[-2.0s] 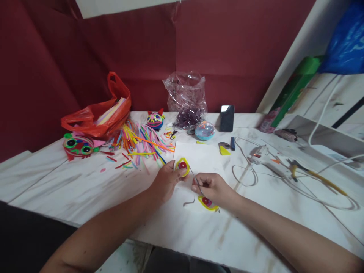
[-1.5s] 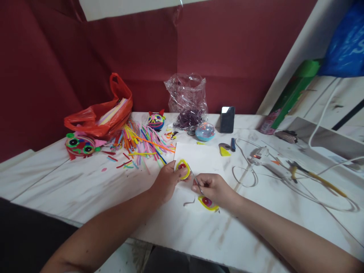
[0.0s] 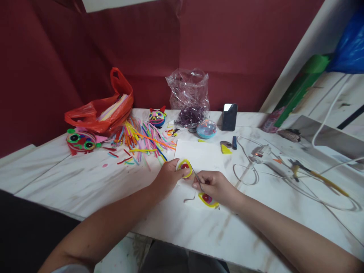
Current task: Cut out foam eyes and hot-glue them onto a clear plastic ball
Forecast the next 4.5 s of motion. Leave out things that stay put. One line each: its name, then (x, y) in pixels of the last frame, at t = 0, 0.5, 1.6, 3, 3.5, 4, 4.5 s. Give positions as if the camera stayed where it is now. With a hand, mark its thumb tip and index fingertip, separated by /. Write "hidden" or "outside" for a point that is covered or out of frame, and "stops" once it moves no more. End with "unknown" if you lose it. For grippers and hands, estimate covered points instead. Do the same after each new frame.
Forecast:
small metal scissors: (198, 180) (199, 180) (199, 180) (213, 162) (197, 178) stops
left hand: (191, 171)/(188, 173) (193, 173)/(189, 173) (193, 173)/(189, 174) (196, 172)/(194, 172) (186, 164)/(183, 167) stops
right hand: (191, 186)/(205, 188) (191, 185)/(207, 187) (193, 186)/(206, 188) (201, 167)/(204, 166) (188, 188)/(196, 190) stops

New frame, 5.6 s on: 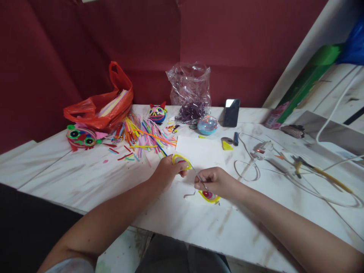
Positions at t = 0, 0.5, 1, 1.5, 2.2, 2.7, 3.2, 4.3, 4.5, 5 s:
yellow foam eye with red pupil: (182, 162) (183, 163) (184, 165) stops
left hand: (188, 165)/(185, 166) (189, 166)/(186, 166) (191, 168)/(188, 170) (191, 171)/(188, 172) (192, 171)/(189, 171) (191, 170)/(189, 170) (193, 172)/(189, 173) (192, 168)/(189, 172) stops
right hand: (192, 186)/(202, 189) (192, 186)/(203, 189) (193, 187)/(203, 189) (195, 190)/(207, 190) (196, 189)/(211, 187) (199, 189)/(210, 189) (197, 190)/(212, 187) (197, 188)/(213, 185) (198, 190)/(210, 189) (198, 188)/(213, 185)

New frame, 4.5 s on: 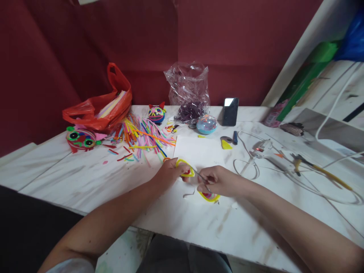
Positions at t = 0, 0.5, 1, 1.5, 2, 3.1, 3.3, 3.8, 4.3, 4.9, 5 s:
yellow foam eye with red pupil: (185, 168) (185, 167) (186, 170) (187, 172) (188, 175) (189, 179) (187, 173) (186, 178) (185, 179) (186, 182) (185, 182)
left hand: (190, 167)/(187, 171) (190, 167)/(187, 171) (191, 170)/(189, 173) (193, 171)/(189, 175) (196, 175)/(189, 178) (198, 178)/(193, 184) (194, 173)/(194, 174) (197, 175)/(194, 179) (196, 179)/(194, 182) (195, 183)/(194, 187) (195, 183)/(194, 187)
right hand: (197, 189)/(209, 188) (196, 187)/(212, 184) (196, 188)/(210, 186) (195, 188)/(211, 186) (196, 191)/(208, 190) (199, 190)/(211, 189) (199, 187)/(213, 184) (201, 193)/(209, 191) (204, 198)/(213, 196) stops

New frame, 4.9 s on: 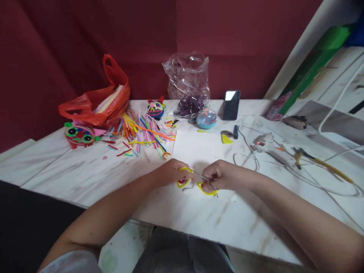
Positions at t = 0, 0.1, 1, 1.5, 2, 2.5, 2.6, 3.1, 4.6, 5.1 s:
yellow foam eye with red pupil: (184, 177) (184, 177) (185, 168) (186, 170) (186, 171) (187, 171) (187, 171) (187, 171) (186, 167) (188, 166)
small metal scissors: (204, 177) (204, 177) (204, 171) (204, 175) (204, 175) (203, 175) (203, 175) (203, 175) (205, 156) (203, 157)
left hand: (193, 177)/(193, 182) (193, 177)/(193, 181) (195, 172)/(191, 176) (194, 175)/(193, 178) (193, 176)/(191, 179) (195, 177)/(190, 183) (194, 176)/(190, 181) (194, 176)/(192, 180) (193, 173)/(189, 173) (192, 168)/(190, 170)
right hand: (203, 192)/(211, 190) (203, 192)/(211, 190) (203, 184)/(210, 183) (204, 191)/(209, 189) (204, 191)/(212, 189) (204, 190)/(215, 184) (205, 190)/(215, 184) (205, 189)/(213, 187) (195, 169)/(199, 167) (195, 168)/(198, 167)

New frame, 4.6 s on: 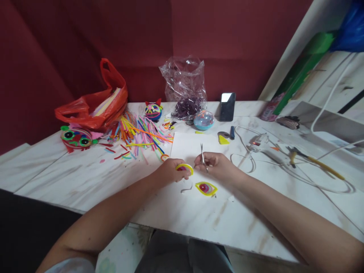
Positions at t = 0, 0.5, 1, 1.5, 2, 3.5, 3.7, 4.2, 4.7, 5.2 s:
yellow foam eye with red pupil: (184, 168) (186, 168) (181, 162) (179, 163) (179, 164) (181, 170) (181, 171) (181, 173) (178, 167) (183, 169)
small metal scissors: (202, 157) (201, 158) (201, 169) (199, 170) (198, 170) (197, 172) (197, 172) (197, 173) (203, 158) (202, 160)
left hand: (191, 174)/(187, 174) (190, 168)/(188, 171) (187, 163)/(185, 162) (186, 164)/(185, 163) (188, 165)/(185, 165) (190, 172)/(187, 172) (190, 172)/(187, 172) (191, 173)/(188, 174) (188, 163)/(185, 165) (189, 171)/(187, 156)
right hand: (193, 170)/(197, 167) (193, 169)/(196, 167) (197, 180)/(209, 178) (198, 182)/(210, 179) (197, 180)/(209, 180) (200, 180)/(208, 182) (201, 180)/(207, 182) (201, 180)/(208, 182) (198, 167)/(205, 169) (193, 170)/(194, 166)

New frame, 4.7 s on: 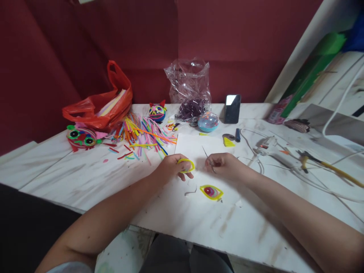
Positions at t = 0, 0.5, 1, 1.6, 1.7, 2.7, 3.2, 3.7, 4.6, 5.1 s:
yellow foam eye with red pupil: (186, 165) (191, 168) (203, 157) (232, 164) (232, 164) (232, 164) (204, 150) (174, 129) (177, 124) (177, 124)
small metal scissors: (208, 159) (207, 162) (216, 150) (243, 136) (245, 137) (231, 161) (232, 154) (254, 144) (254, 141) (224, 169)
white sheet with attached yellow eye: (201, 161) (201, 161) (201, 161) (201, 161) (201, 161) (198, 159) (204, 159) (229, 135) (210, 148) (197, 134)
left hand: (193, 165)/(190, 166) (194, 172)/(192, 157) (187, 157)/(183, 147) (206, 199)/(203, 186) (202, 196)/(198, 188) (195, 185)/(190, 187) (203, 158)/(206, 148) (184, 136)/(181, 135) (220, 161)/(218, 166) (205, 144)/(202, 156)
right hand: (203, 169)/(211, 171) (198, 172)/(199, 167) (208, 159)/(209, 156) (230, 142)/(232, 142) (232, 145)/(235, 144) (220, 164)/(226, 160) (226, 165)/(228, 159) (250, 151)/(249, 147) (240, 147)/(243, 143) (214, 178)/(220, 182)

